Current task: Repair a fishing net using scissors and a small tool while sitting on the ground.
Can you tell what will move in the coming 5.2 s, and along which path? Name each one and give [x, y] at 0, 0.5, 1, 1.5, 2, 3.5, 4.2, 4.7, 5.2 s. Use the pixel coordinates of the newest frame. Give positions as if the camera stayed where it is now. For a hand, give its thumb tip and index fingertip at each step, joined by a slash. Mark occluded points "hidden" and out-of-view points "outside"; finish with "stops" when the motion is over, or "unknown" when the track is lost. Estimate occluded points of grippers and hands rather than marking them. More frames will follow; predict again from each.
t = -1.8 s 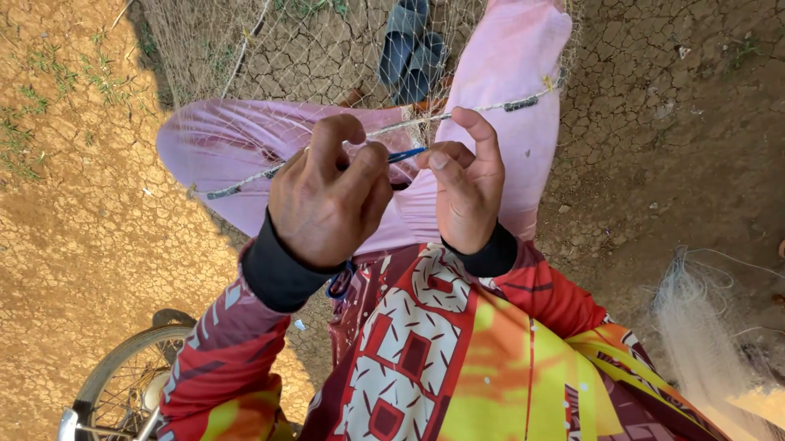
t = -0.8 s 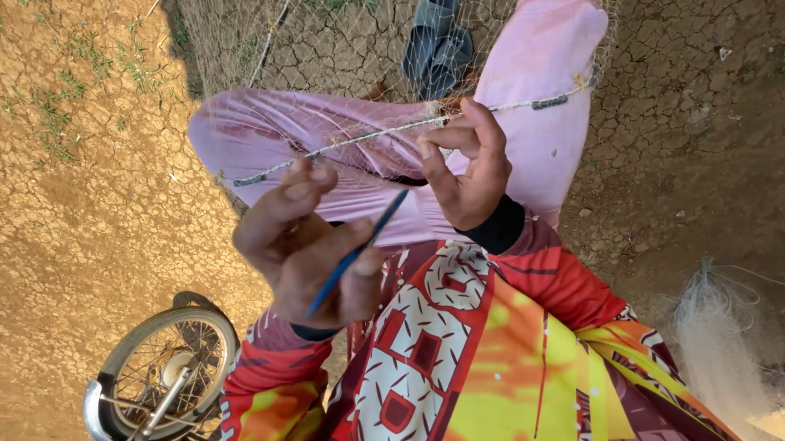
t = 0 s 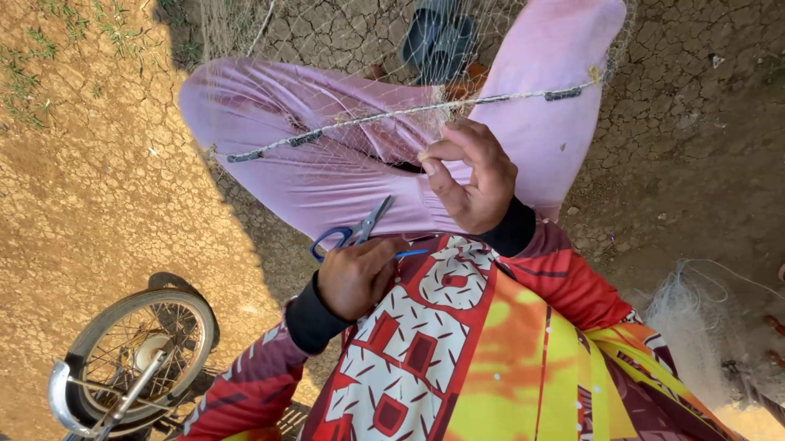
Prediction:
blue netting needle: [402, 255] [390, 257] [300, 239] [365, 303] [456, 393] stops
fishing net with weighted rope: [399, 76] [403, 79] [383, 72] [362, 43] [356, 65] [398, 79] [398, 78] [412, 78] [413, 80]
left hand: [393, 259]/[402, 246] [384, 262]/[394, 252] [311, 228]/[300, 198] [446, 395]/[466, 396] [420, 137]/[426, 109] [457, 153]/[460, 138] [435, 127]/[441, 122] [438, 134]/[440, 136] [438, 127]/[440, 126]
right hand: [426, 159]/[449, 125] [417, 127]/[435, 112] [437, 79]/[437, 72] [468, 112]/[467, 106] [482, 129]/[485, 128] [467, 135]/[471, 129] [472, 127]/[479, 124] stops

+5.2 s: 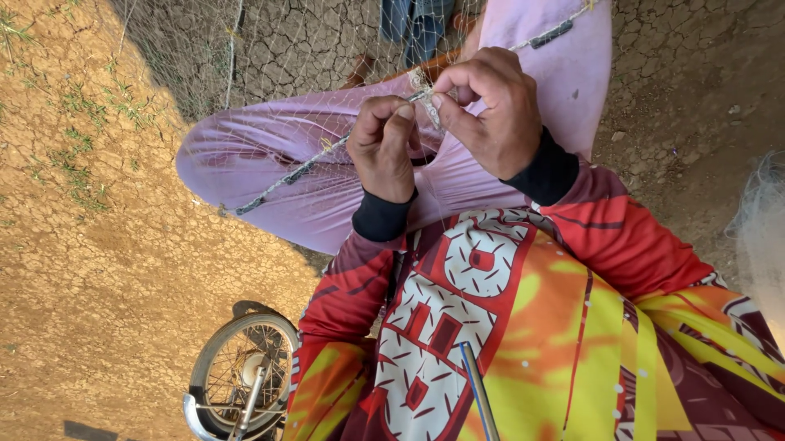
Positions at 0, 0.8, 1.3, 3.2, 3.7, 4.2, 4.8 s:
fishing net with weighted rope: [362, 74] [343, 82] [350, 114] [354, 97] [360, 118] [362, 119] [366, 122]
left hand: [406, 112]/[407, 111] [338, 212]/[310, 190] [293, 230]/[288, 226] unknown
right hand: [441, 99]/[444, 93] [508, 53]/[522, 37] [590, 95]/[605, 101] [491, 177]/[476, 177] [506, 93]/[481, 131] [470, 131]/[469, 134] [477, 115]/[466, 115]

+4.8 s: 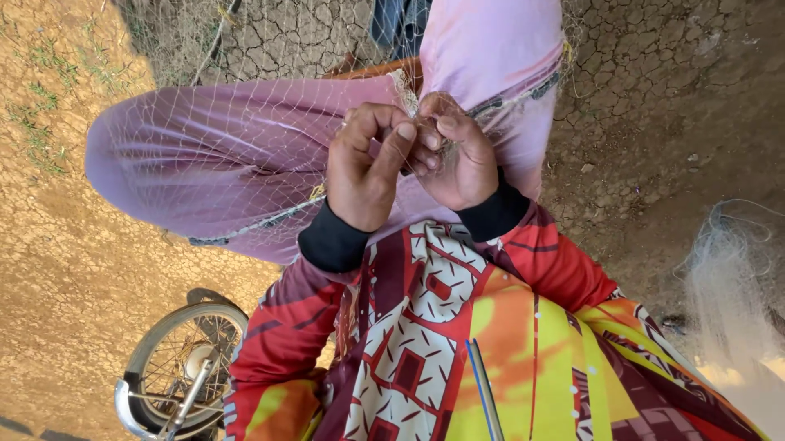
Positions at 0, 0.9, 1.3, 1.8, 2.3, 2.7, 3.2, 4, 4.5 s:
blue-handled scissors: hidden hidden hidden hidden hidden hidden hidden [327, 253] [321, 281]
fishing net with weighted rope: [331, 110] [321, 128] [323, 124] [308, 124] [320, 120] [342, 113] [357, 107] [358, 112] [364, 108]
left hand: [418, 127]/[418, 134] [408, 129]/[406, 133] [400, 126]/[398, 132] [376, 143]/[374, 137] [399, 153]/[384, 119] [401, 151]/[403, 151] [382, 154]/[389, 132] [336, 280]/[316, 240] [333, 321]/[342, 278]
right hand: [442, 116]/[431, 115] [443, 127]/[438, 123] [431, 126]/[427, 126] [430, 132]/[431, 133] [423, 128]/[420, 122] [424, 123]/[421, 120] [429, 124]/[423, 123] [439, 127]/[432, 119] [436, 127]/[433, 123]

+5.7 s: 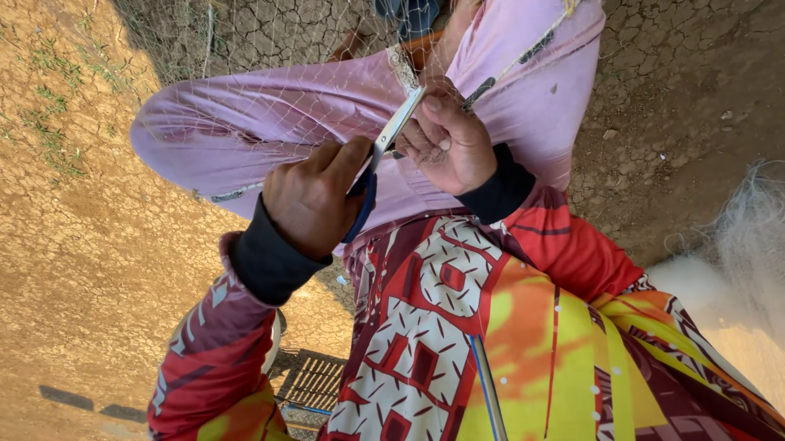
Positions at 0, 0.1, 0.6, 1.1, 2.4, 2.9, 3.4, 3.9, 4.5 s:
blue-handled scissors: [375, 159] [375, 160] [361, 192] [379, 167] [380, 169] [379, 170] [358, 189] [384, 216] [384, 183]
fishing net with weighted rope: [350, 96] [351, 96] [348, 98] [344, 100] [344, 104] [344, 106] [344, 100] [331, 104] [332, 104]
left hand: [366, 185]/[369, 140] [367, 184]/[369, 141] [355, 213]/[358, 162] [369, 188]/[374, 146] [372, 196]/[377, 155] [362, 195]/[370, 152] [365, 217]/[359, 170] [388, 256]/[389, 199] [397, 220]/[401, 175]
right hand: [428, 104]/[426, 100] [428, 104]/[427, 102] [439, 105]/[422, 100] [433, 106]/[436, 117] [436, 108]/[446, 124] [432, 111]/[441, 129] [436, 105]/[422, 104] [431, 114]/[418, 111] [431, 121]/[417, 121]

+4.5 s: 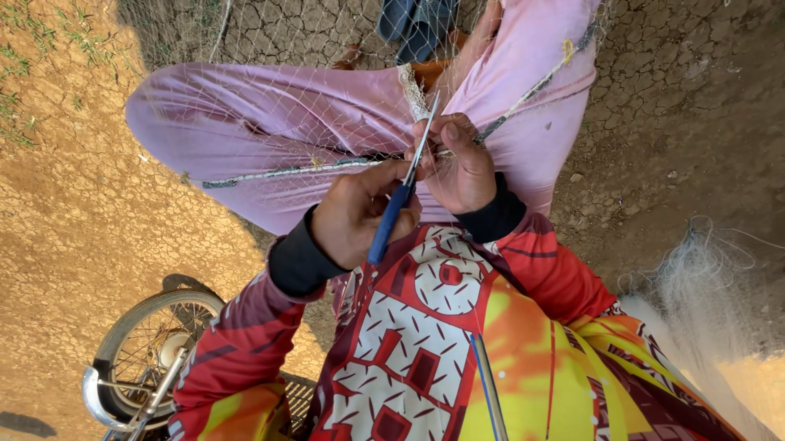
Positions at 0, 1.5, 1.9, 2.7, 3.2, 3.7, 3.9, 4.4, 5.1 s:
blue-handled scissors: [407, 181] [415, 169] [419, 170] [405, 178] [409, 164] [403, 166] [382, 189] [395, 193] [394, 179]
left hand: [416, 218]/[424, 176] [412, 193]/[432, 174] [419, 195]/[436, 170] [415, 209]/[400, 155] [425, 193]/[416, 154] [410, 200]/[416, 169] [394, 225]/[395, 183] [392, 236]/[405, 193] [396, 214]/[412, 188]
right hand: [451, 129]/[437, 128] [454, 134]/[448, 132] [455, 133]/[454, 129] [458, 132]/[448, 137] [456, 132]/[443, 136] [453, 129]/[441, 135] [456, 127]/[442, 131] stops

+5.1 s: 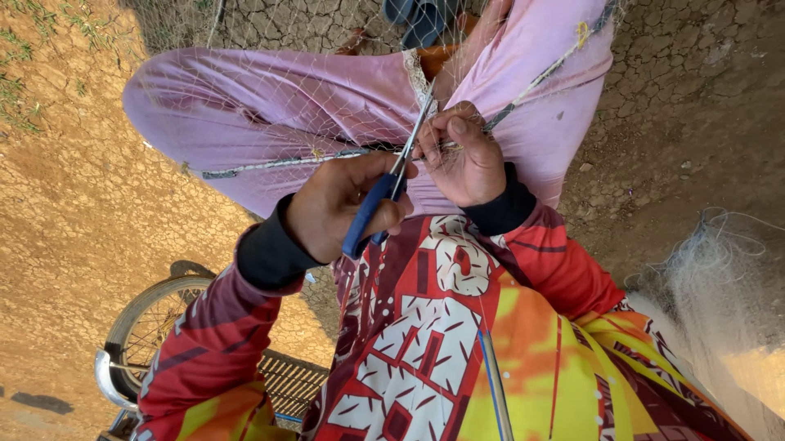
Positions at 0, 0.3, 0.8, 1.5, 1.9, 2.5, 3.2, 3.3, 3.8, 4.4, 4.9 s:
blue-handled scissors: [395, 178] [384, 189] [392, 175] [400, 175] [344, 215] [393, 113] [392, 120] [398, 111] [399, 127] [400, 221] [399, 205]
left hand: [397, 214]/[414, 187] [384, 227]/[401, 205] [394, 211]/[409, 188] [401, 212]/[417, 183] [353, 253]/[367, 192] [425, 152]/[392, 97] [422, 155]/[395, 100] [422, 149]/[398, 93] [400, 144]/[389, 94] [409, 249]/[403, 195] [409, 226]/[394, 182]
right hand: [455, 126]/[441, 126] [454, 125]/[440, 124] [453, 129]/[439, 129] [453, 131]/[440, 132] [456, 132]/[439, 129] [444, 149]/[441, 140] [439, 150]/[438, 148] [441, 148]/[439, 146] [442, 151]/[439, 151] [439, 141]/[436, 141] [438, 141]/[437, 139]

